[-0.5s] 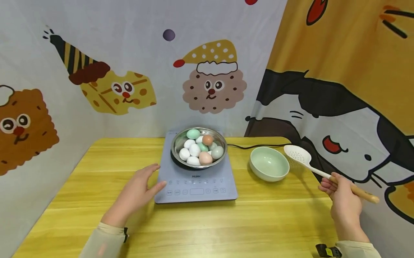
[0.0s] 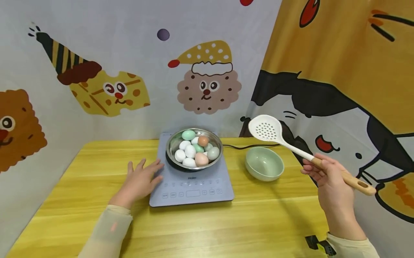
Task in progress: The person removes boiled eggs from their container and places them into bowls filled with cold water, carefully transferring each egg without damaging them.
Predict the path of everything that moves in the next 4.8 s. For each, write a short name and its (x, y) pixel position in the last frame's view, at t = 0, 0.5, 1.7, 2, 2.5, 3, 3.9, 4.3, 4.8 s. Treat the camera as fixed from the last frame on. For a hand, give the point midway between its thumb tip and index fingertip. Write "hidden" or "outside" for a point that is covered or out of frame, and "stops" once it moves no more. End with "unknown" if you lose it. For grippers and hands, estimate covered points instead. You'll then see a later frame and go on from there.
white slotted spoon with wooden handle: (301, 153) (240, 142) (232, 148) (237, 146) (231, 147) (231, 149) (306, 155) (305, 167) (297, 165)
pale pink egg: (201, 159) (201, 159) (193, 159) (188, 159) (194, 157) (192, 160) (264, 149) (256, 160) (259, 166)
right hand: (318, 154) (253, 142) (243, 150) (250, 140) (244, 141) (248, 142) (330, 151) (324, 164) (310, 165)

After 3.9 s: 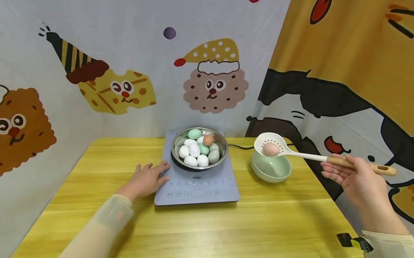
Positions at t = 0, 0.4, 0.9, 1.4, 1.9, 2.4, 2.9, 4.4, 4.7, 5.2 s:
white slotted spoon with wooden handle: (315, 157) (314, 170) (305, 168) (304, 166) (306, 149) (236, 139) (224, 146) (231, 144) (235, 147) (235, 150)
pale pink egg: (271, 150) (263, 161) (266, 167) (270, 165) stops
right hand: (341, 154) (334, 166) (318, 168) (314, 176) (326, 160) (250, 146) (235, 154) (246, 139) (250, 141) (254, 145)

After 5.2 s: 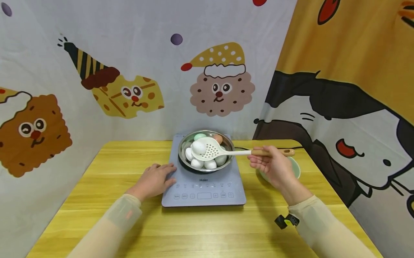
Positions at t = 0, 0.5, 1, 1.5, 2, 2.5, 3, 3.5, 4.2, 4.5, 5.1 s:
white slotted spoon with wooden handle: (241, 153) (276, 153) (327, 176) (330, 173) (315, 172) (295, 153) (242, 136) (237, 139) (227, 149) (225, 154) (232, 156)
white egg: (199, 148) (227, 144) (277, 160) (283, 160) (274, 170) stops
brown egg: (217, 138) (217, 138) (217, 138) (217, 138) (217, 138) (217, 138) (217, 138) (217, 138) (193, 152) (189, 156) (190, 154)
right hand: (260, 147) (304, 150) (354, 175) (352, 172) (331, 173) (312, 161) (253, 146) (245, 149) (240, 154) (238, 159) (250, 151)

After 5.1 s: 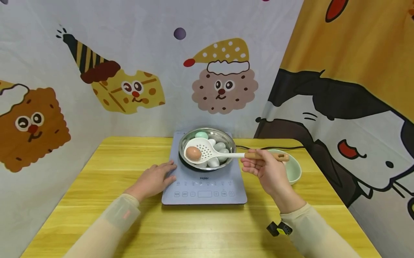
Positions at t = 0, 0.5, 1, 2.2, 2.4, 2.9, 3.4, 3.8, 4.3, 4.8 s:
white slotted spoon with wooden handle: (234, 155) (254, 155) (308, 169) (313, 172) (312, 171) (311, 169) (311, 161) (304, 155) (278, 139) (273, 146)
brown egg: (193, 153) (209, 147) (263, 156) (270, 158) (269, 159) (271, 159) (256, 162) (256, 162) (256, 162) (245, 155)
right hand: (252, 150) (278, 152) (334, 169) (334, 173) (332, 173) (334, 172) (337, 165) (322, 158) (285, 139) (283, 140)

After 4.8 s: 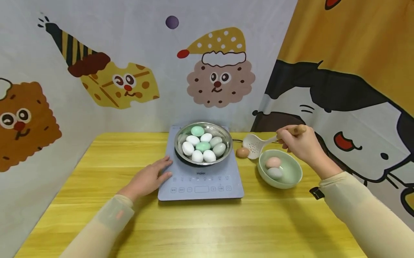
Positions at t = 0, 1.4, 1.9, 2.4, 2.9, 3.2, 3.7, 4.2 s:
white slotted spoon with wooden handle: (270, 140) (292, 148) (333, 163) (284, 139) (221, 149) (216, 151) (229, 148) (240, 147)
brown egg: (243, 153) (251, 149) (280, 161) (275, 170) stops
right hand: (281, 134) (315, 141) (353, 162) (307, 145) (232, 160) (221, 161) (239, 145) (257, 142)

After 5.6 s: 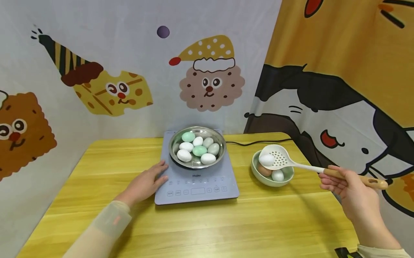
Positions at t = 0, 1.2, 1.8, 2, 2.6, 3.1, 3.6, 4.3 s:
white slotted spoon with wooden handle: (312, 168) (292, 152) (220, 147) (214, 154) (218, 157) (222, 153) (225, 156) (244, 148)
white egg: (267, 160) (259, 168) stops
white egg: (184, 156) (184, 156) (184, 156) (184, 156) (187, 159) (185, 158) (183, 153) (203, 138)
right hand: (336, 165) (309, 163) (233, 159) (225, 165) (229, 166) (238, 151) (244, 150) (268, 145)

